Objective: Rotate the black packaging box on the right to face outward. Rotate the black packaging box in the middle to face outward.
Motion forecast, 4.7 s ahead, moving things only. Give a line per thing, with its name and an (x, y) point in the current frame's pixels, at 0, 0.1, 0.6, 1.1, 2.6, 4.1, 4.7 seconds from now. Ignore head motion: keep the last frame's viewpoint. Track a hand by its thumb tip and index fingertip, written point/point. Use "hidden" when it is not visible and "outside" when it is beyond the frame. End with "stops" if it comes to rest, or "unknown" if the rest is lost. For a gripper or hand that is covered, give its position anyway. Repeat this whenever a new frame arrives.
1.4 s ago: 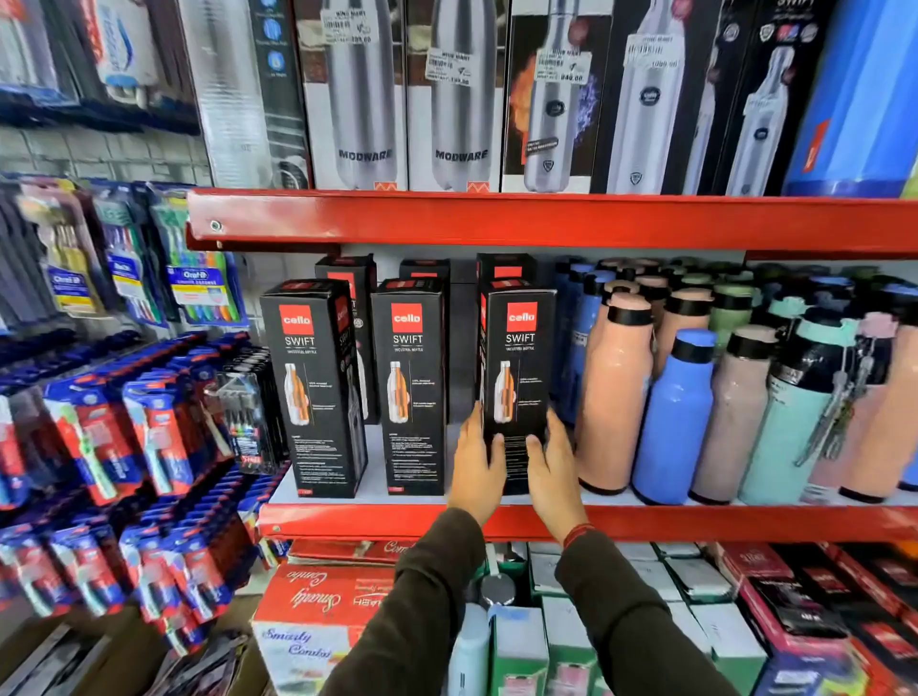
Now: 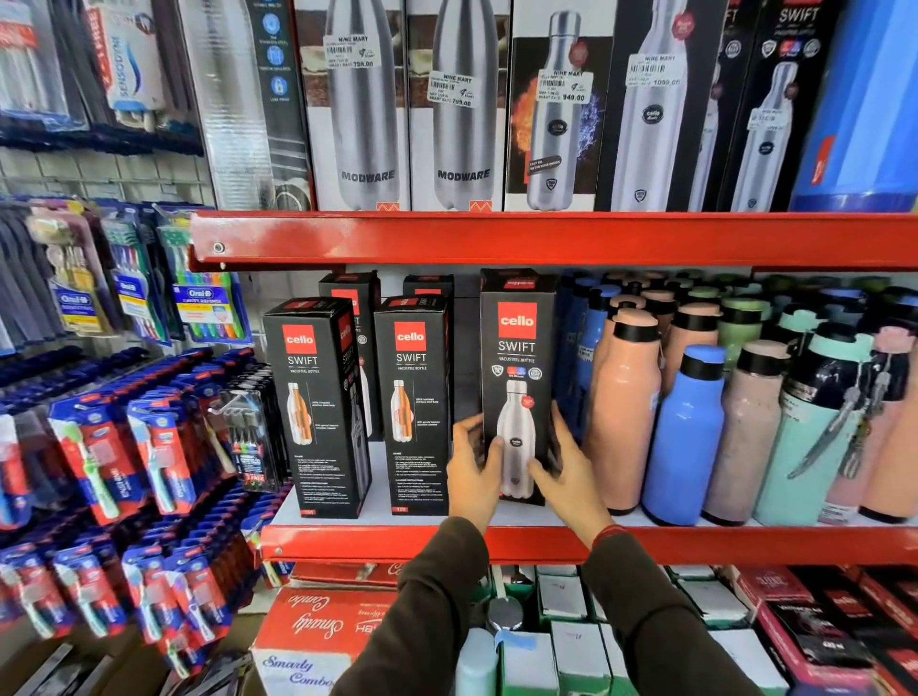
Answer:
black Cello Swift bottle box: (415, 406) (415, 406) (415, 406) (415, 406) (427, 375) (428, 404) (417, 403)
left hand: (497, 443)/(488, 425) (498, 443)/(486, 425) (498, 453)/(487, 435) (493, 458)/(480, 434) (381, 439)/(379, 417) (402, 470)/(394, 455) (306, 461)/(301, 440)
right hand: (532, 464)/(549, 403) (533, 462)/(546, 411) (534, 471)/(545, 423) (537, 464)/(552, 432) (389, 468)/(453, 412) (444, 484)/(455, 443) (378, 476)/(376, 448)

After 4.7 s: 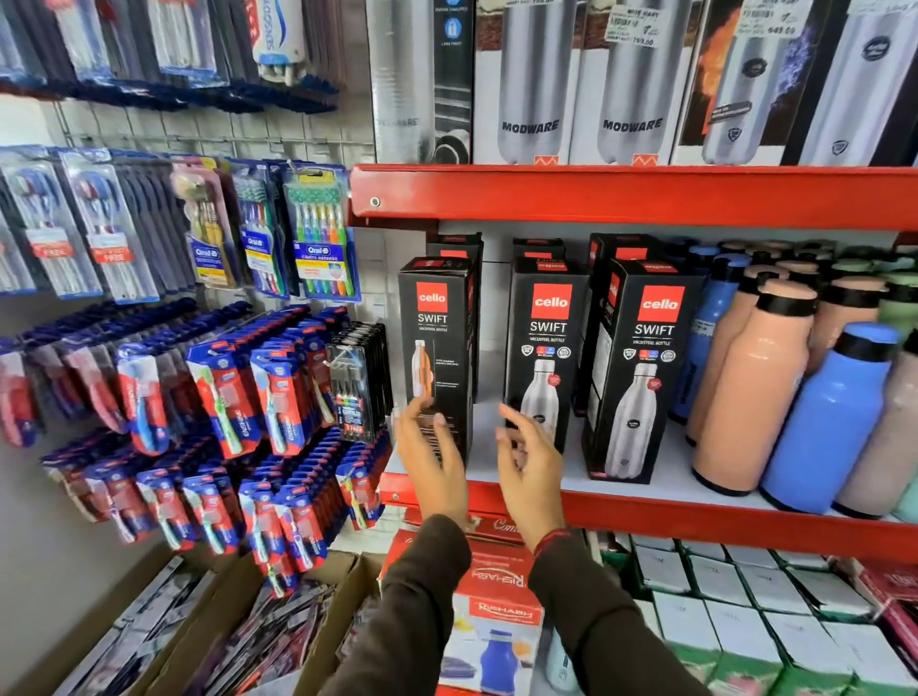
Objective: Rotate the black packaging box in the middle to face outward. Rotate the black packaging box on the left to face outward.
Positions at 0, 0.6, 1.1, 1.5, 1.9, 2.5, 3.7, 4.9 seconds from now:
black Cello Swift bottle box: (438, 364) (440, 358) (438, 338) (431, 340) (435, 348) (442, 361) (434, 371) (434, 371)
left hand: (438, 416)/(433, 395) (426, 409)/(417, 385) (395, 381)/(398, 364) (408, 386)/(412, 382) (415, 401)/(410, 389) (415, 404)/(417, 400) (397, 416)/(400, 405) (506, 410)/(500, 400)
right hand: (502, 436)/(500, 408) (437, 450)/(457, 400) (416, 425)/(460, 371) (440, 415)/(466, 355) (459, 428)/(466, 370) (467, 436)/(474, 387) (466, 442)/(468, 409) (572, 441)/(568, 408)

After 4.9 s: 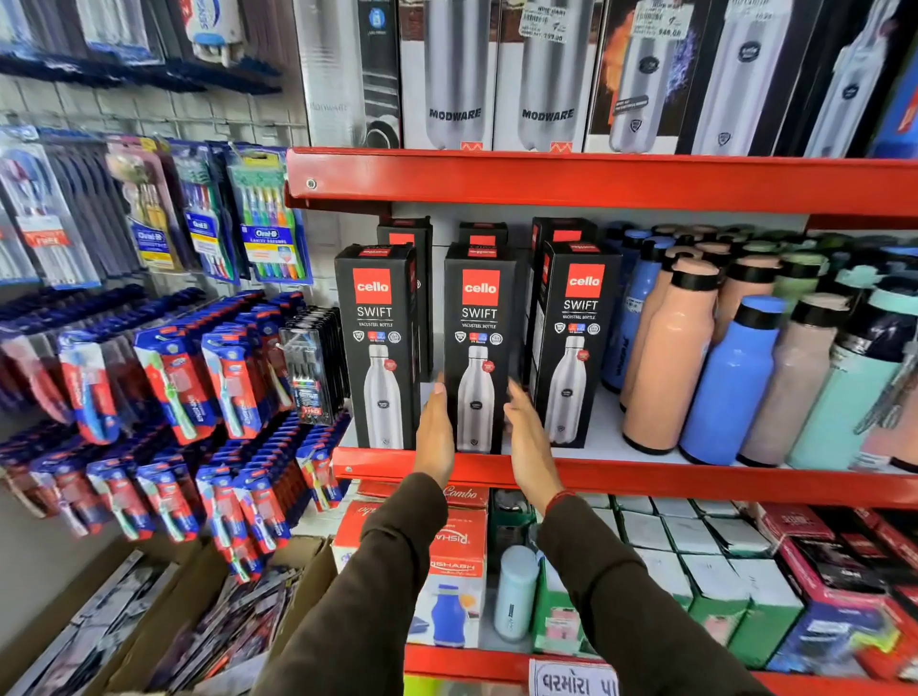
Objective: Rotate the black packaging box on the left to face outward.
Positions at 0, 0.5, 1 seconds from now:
left hand: (446, 381)/(445, 373) (449, 387)/(434, 373) (565, 374)/(543, 347)
right hand: (506, 407)/(506, 379) (518, 409)/(515, 379) (612, 382)/(614, 363)

